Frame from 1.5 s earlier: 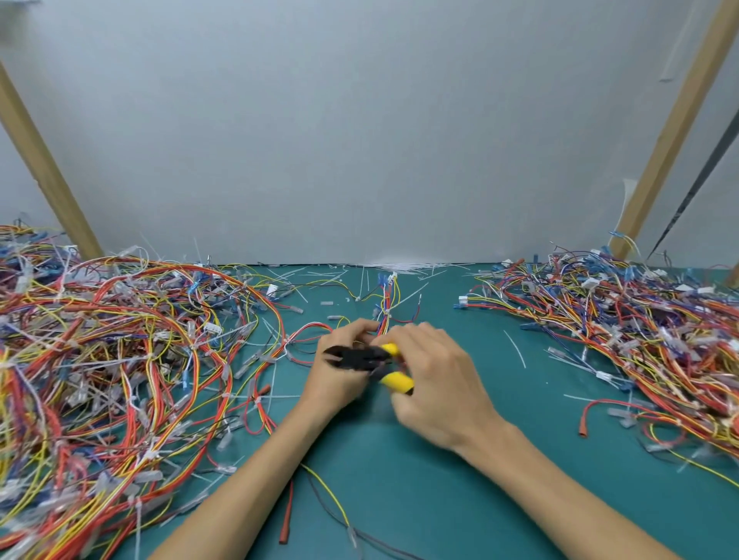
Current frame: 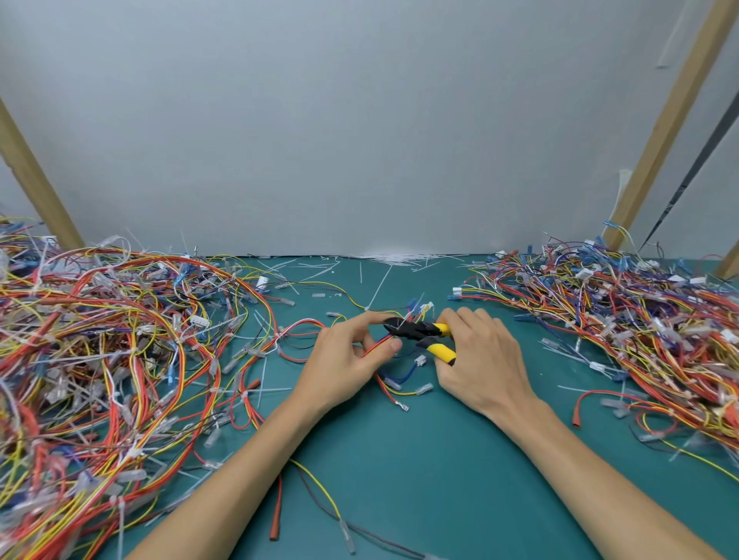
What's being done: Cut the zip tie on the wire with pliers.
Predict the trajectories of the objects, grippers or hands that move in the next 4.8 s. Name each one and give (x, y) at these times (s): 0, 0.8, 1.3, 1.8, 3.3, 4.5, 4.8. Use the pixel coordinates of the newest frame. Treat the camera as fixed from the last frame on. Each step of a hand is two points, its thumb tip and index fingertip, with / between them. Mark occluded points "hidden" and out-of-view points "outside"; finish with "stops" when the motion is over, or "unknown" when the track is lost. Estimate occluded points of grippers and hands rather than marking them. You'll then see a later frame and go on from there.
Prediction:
multicolored zip-tied wire harness: (376, 344) (371, 346) (371, 347) (371, 347) (370, 349) (385, 359) (391, 323)
left hand: (398, 339)/(399, 321) (391, 342)/(381, 350) (392, 342)/(382, 351) (394, 343)/(384, 351) (394, 343)/(384, 352) (394, 332)/(407, 359) (390, 328)/(398, 337)
right hand: (436, 354)/(445, 335) (436, 354)/(438, 340) (440, 356)/(439, 347) (444, 358)/(442, 348) (446, 358)/(445, 348) (454, 360)/(456, 348) (441, 349)/(443, 333)

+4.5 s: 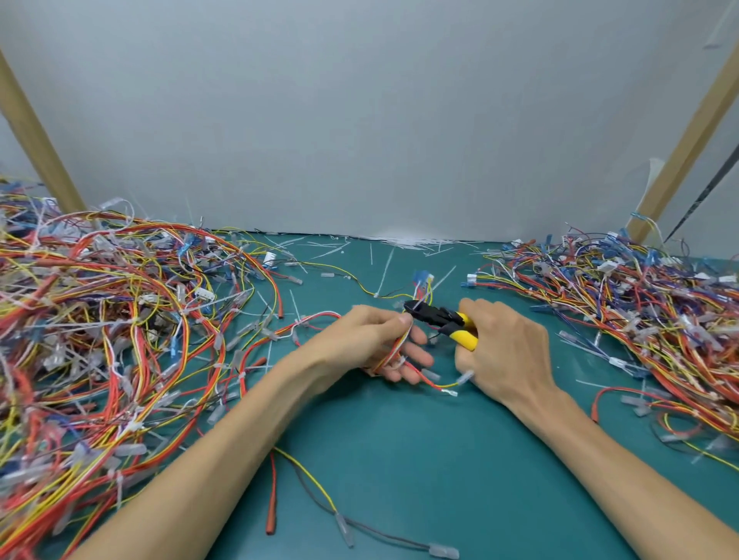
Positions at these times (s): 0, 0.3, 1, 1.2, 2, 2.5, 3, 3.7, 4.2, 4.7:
multicolored zip-tied wire harness: (398, 343) (406, 306) (400, 311) (402, 312) (404, 315) (404, 315) (407, 314) (406, 316) (402, 315) (400, 324)
left hand: (409, 315)/(421, 344) (404, 311)/(413, 321) (402, 312)/(407, 332) (405, 316)/(406, 338) (407, 316)/(408, 338) (406, 317)/(409, 339) (408, 317)/(410, 339) (408, 317)/(409, 339) (403, 312)/(412, 338) (398, 307)/(405, 330)
right hand: (470, 348)/(472, 335) (455, 336)/(458, 319) (455, 336)/(462, 312) (453, 341)/(459, 318) (462, 342)/(467, 328) (456, 341)/(464, 315) (455, 338)/(464, 317) (454, 335)/(463, 329) (450, 340)/(460, 312) (452, 340)/(465, 323)

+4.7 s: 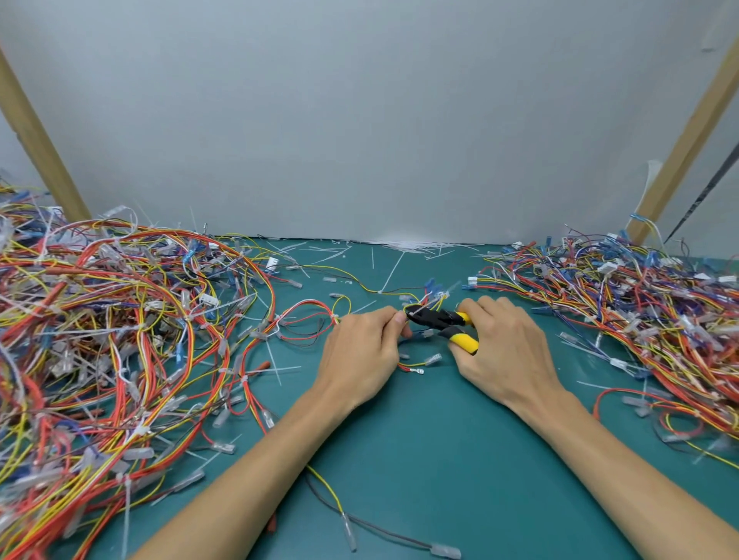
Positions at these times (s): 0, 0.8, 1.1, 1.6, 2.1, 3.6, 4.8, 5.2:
right hand: (454, 343)/(466, 325) (453, 339)/(473, 332) (453, 338)/(471, 331) (454, 341)/(467, 330) (454, 343)/(467, 329) (468, 334)/(487, 335) (458, 338)/(472, 332) (460, 339)/(471, 335)

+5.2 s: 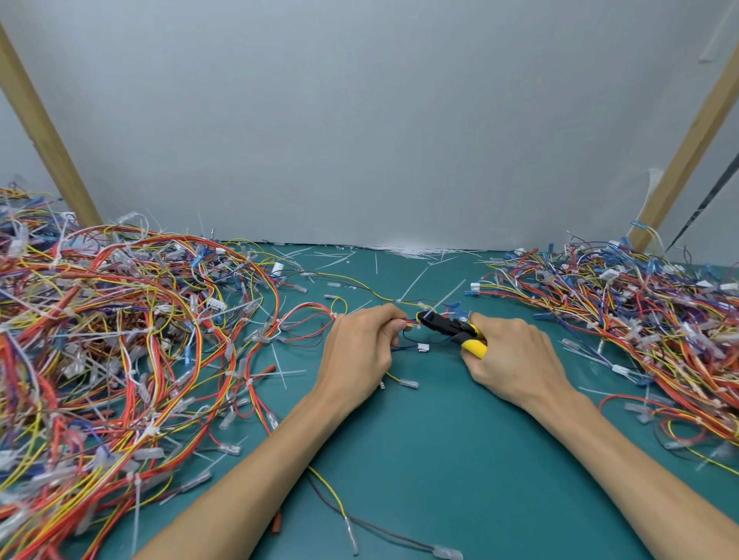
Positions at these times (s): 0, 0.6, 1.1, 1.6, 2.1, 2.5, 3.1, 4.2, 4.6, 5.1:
yellow and black cutting pliers: (461, 331) (460, 332) (460, 332) (464, 327) (471, 314) (488, 310) (450, 332) (478, 306) (475, 307) (447, 336)
multicolored zip-tied wire harness: (404, 327) (407, 326) (406, 326) (407, 322) (407, 315) (406, 317) (412, 328) (418, 317) (418, 319) (398, 319)
left hand: (398, 316)/(405, 327) (398, 317)/(405, 328) (398, 316)/(406, 327) (400, 316)/(407, 326) (395, 312)/(404, 325) (395, 310)/(407, 321) (406, 322)/(421, 332) (408, 339)/(420, 324) (418, 326)/(415, 334) (401, 302)/(403, 309)
right hand: (462, 344)/(473, 341) (463, 346)/(473, 343) (464, 345)/(474, 341) (465, 344)/(483, 341) (467, 333)/(483, 323) (472, 312)/(483, 293) (454, 349)/(445, 310) (464, 316)/(476, 298) (460, 318)/(473, 300) (453, 346)/(447, 314)

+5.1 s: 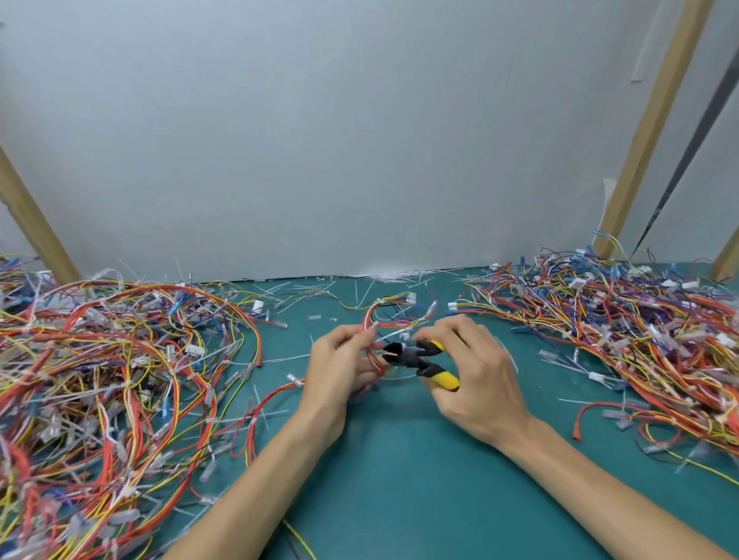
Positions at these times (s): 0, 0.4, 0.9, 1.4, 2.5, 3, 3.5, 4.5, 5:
yellow and black cutting pliers: (421, 361) (462, 326) (461, 331) (459, 332) (466, 331) (469, 331) (467, 330) (453, 329) (427, 339)
multicolored zip-tied wire harness: (374, 349) (393, 348) (401, 349) (419, 345) (409, 362) (409, 353) (401, 357) (364, 341) (366, 338)
left hand: (376, 331)/(379, 338) (406, 346)/(405, 350) (401, 368)/(390, 367) (408, 362)/(416, 357) (416, 359)/(420, 381) (417, 353)/(415, 368) (408, 362)/(407, 370) (376, 342)/(368, 351) (376, 351)/(370, 353)
right hand: (428, 371)/(419, 339) (436, 326)/(435, 326) (427, 340)/(431, 336) (422, 345)/(428, 340) (432, 340)/(435, 337) (435, 334)/(438, 331) (431, 334)/(431, 335) (436, 346)/(442, 355) (426, 370)/(435, 357)

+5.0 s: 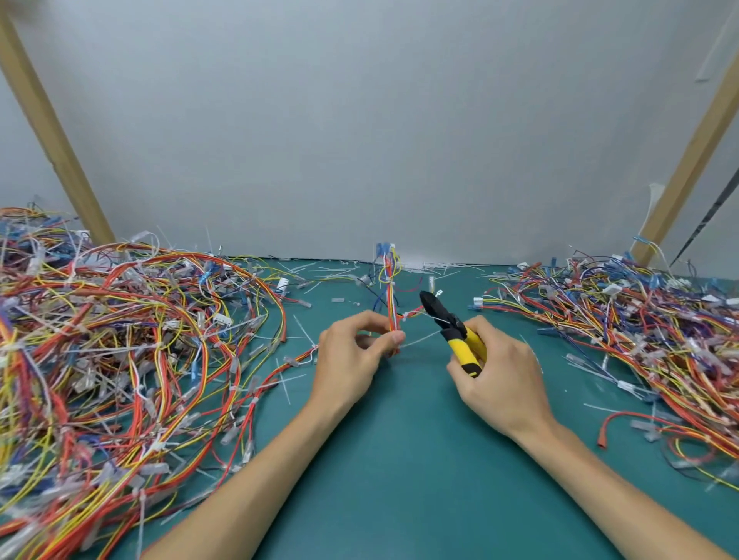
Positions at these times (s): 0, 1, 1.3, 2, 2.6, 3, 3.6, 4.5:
multicolored zip-tied wire harness: (393, 323) (373, 321) (380, 321) (383, 324) stops
left hand: (401, 337)/(396, 339) (377, 323)/(377, 332) (384, 326)/(382, 335) (386, 329)/(386, 338) stops
right hand: (451, 361)/(462, 348) (459, 360)/(455, 324) (457, 351)/(460, 326) (462, 355)/(470, 349) (457, 358)/(470, 352) (457, 356)/(477, 350) (462, 360)/(470, 332) (460, 356)/(481, 355)

